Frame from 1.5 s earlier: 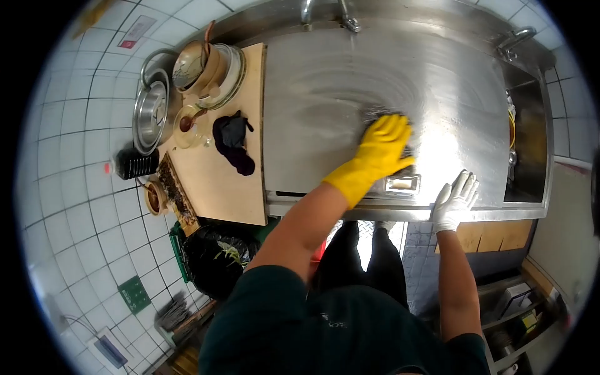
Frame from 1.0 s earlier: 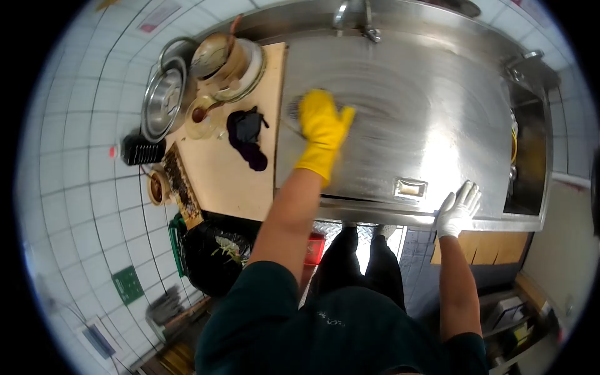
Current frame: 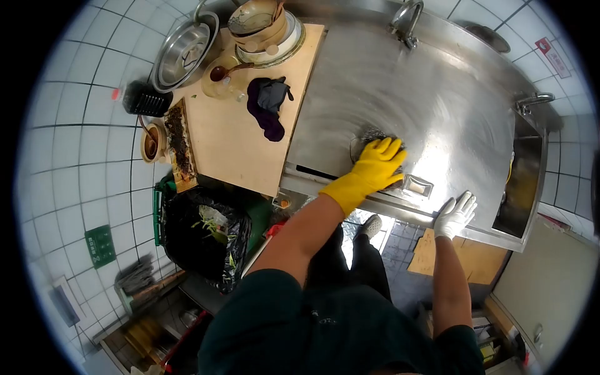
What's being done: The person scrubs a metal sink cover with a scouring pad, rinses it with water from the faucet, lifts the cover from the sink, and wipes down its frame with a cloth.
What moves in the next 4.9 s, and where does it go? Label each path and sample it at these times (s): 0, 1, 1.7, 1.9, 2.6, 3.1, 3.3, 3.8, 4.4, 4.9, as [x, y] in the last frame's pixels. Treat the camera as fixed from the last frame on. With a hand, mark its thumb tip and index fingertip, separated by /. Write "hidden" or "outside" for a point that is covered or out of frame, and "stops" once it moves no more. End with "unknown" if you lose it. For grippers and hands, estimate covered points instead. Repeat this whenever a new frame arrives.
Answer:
steel wool scouring pad: [372, 147] [216, 131] stops
left hand: [402, 176]/[405, 153] [235, 117]/[212, 109] [422, 57]/[420, 47] [414, 55]/[413, 48] [364, 97]/[351, 74] [459, 136]/[459, 110] [466, 168]/[474, 144] [382, 106]/[368, 83] [344, 136]/[331, 112] [387, 156]/[380, 129]

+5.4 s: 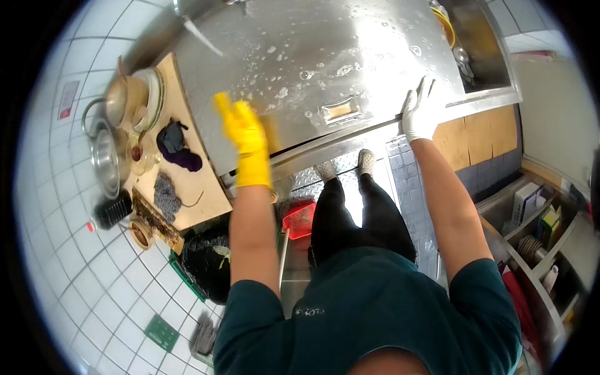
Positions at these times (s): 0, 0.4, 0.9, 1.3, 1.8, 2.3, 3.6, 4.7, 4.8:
left hand: [240, 104]/[221, 96] [287, 84]/[284, 72] [224, 122]/[214, 116] [342, 92]/[334, 77] [294, 106]/[278, 93] [196, 109]/[190, 102] [261, 103]/[250, 91] [312, 51]/[281, 44] [358, 29]/[330, 22]
right hand: [412, 92]/[428, 77] [416, 92]/[430, 78] [415, 93]/[431, 78] [416, 93]/[433, 79] [415, 93]/[431, 80] [416, 92]/[431, 80] [417, 93]/[432, 79] [443, 81]/[457, 65] [444, 79]/[458, 65]

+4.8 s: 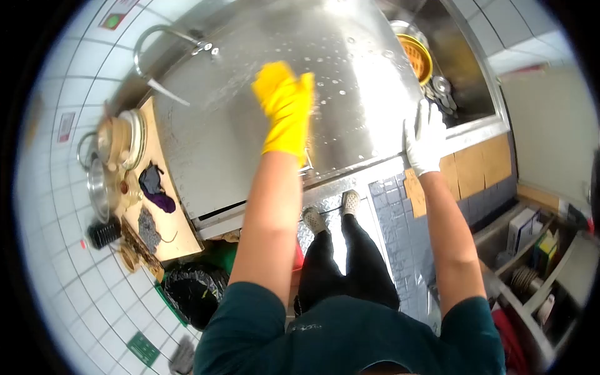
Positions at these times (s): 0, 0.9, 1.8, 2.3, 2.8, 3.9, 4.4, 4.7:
left hand: [310, 75]/[282, 69] [236, 60]/[215, 64] [174, 116]/[159, 117] [262, 39]/[251, 32] [208, 111]/[194, 107] [214, 161]/[195, 153] stops
right hand: [408, 120]/[425, 102] [410, 119]/[429, 100] [408, 121]/[425, 100] [409, 120]/[426, 100] [416, 117]/[431, 100] [418, 119]/[435, 103] [296, 149]/[293, 118] [422, 105]/[436, 90]

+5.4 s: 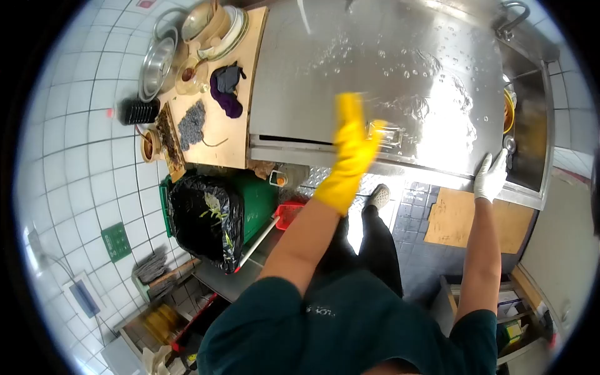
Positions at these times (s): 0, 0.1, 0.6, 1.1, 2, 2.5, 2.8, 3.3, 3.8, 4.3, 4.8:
stainless steel sink cover: [380, 73] [380, 73] [390, 70] [392, 67] [379, 72] [369, 81] [374, 79] [375, 77] [375, 76] [379, 80] [379, 74]
left hand: [380, 124]/[355, 96] [302, 124]/[276, 123] [255, 123]/[262, 119] [258, 130]/[260, 127] [245, 141]/[250, 135] [237, 142]/[239, 134] [242, 143]/[244, 135] [246, 137]/[252, 131] [269, 69]/[251, 58] [402, 57]/[408, 37] [383, 104]/[394, 80]
right hand: [490, 153]/[505, 149] [490, 154]/[505, 149] [490, 153]/[506, 148] [491, 153]/[505, 149] [459, 135]/[479, 131] [331, 146]/[338, 108] [444, 128]/[462, 114] [480, 148]/[499, 153] [481, 157]/[498, 151] [487, 162]/[502, 157] [487, 161]/[502, 156]

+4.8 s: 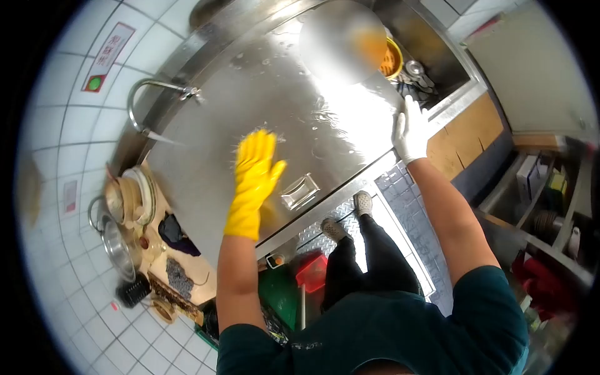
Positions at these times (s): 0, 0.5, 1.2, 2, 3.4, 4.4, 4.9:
stainless steel sink cover: [268, 127] [259, 134] [236, 155] [250, 139] [271, 126] [267, 135] [276, 176]
left hand: [280, 161]/[271, 135] [227, 205]/[200, 200] [232, 195]/[204, 191] [233, 195]/[205, 190] [233, 199]/[210, 191] [222, 255]/[226, 246] [205, 316]/[201, 300]
right hand: [401, 114]/[408, 96] [355, 126]/[368, 95] [191, 104]/[195, 80] [211, 100]/[212, 78] [326, 1]/outside [386, 95]/[393, 88] [419, 92]/[436, 83]

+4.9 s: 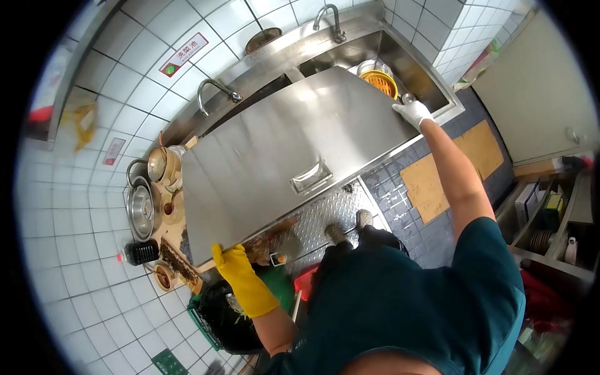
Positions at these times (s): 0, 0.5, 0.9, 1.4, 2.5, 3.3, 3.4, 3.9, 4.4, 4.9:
stainless steel sink cover: [291, 145] [305, 137] [320, 141] [298, 164] [205, 200] [211, 177] [216, 172] [241, 153] [221, 154] [205, 160]
left hand: [213, 245]/[214, 234] [173, 230]/[181, 214] [181, 246]/[184, 227] [141, 319]/[122, 309] [91, 250]/[77, 242] [89, 215]/[98, 208] [90, 208]/[100, 204] [96, 192]/[107, 190] [96, 170]/[108, 173] [96, 155]/[108, 164]
right hand: [392, 107]/[410, 102] [402, 119]/[411, 128] [413, 117]/[421, 114] [396, 104]/[400, 105] [317, 140]/[330, 148] [321, 115]/[331, 118] [323, 113]/[335, 118] [349, 99]/[344, 105] [360, 119]/[356, 100] [319, 132]/[314, 99]

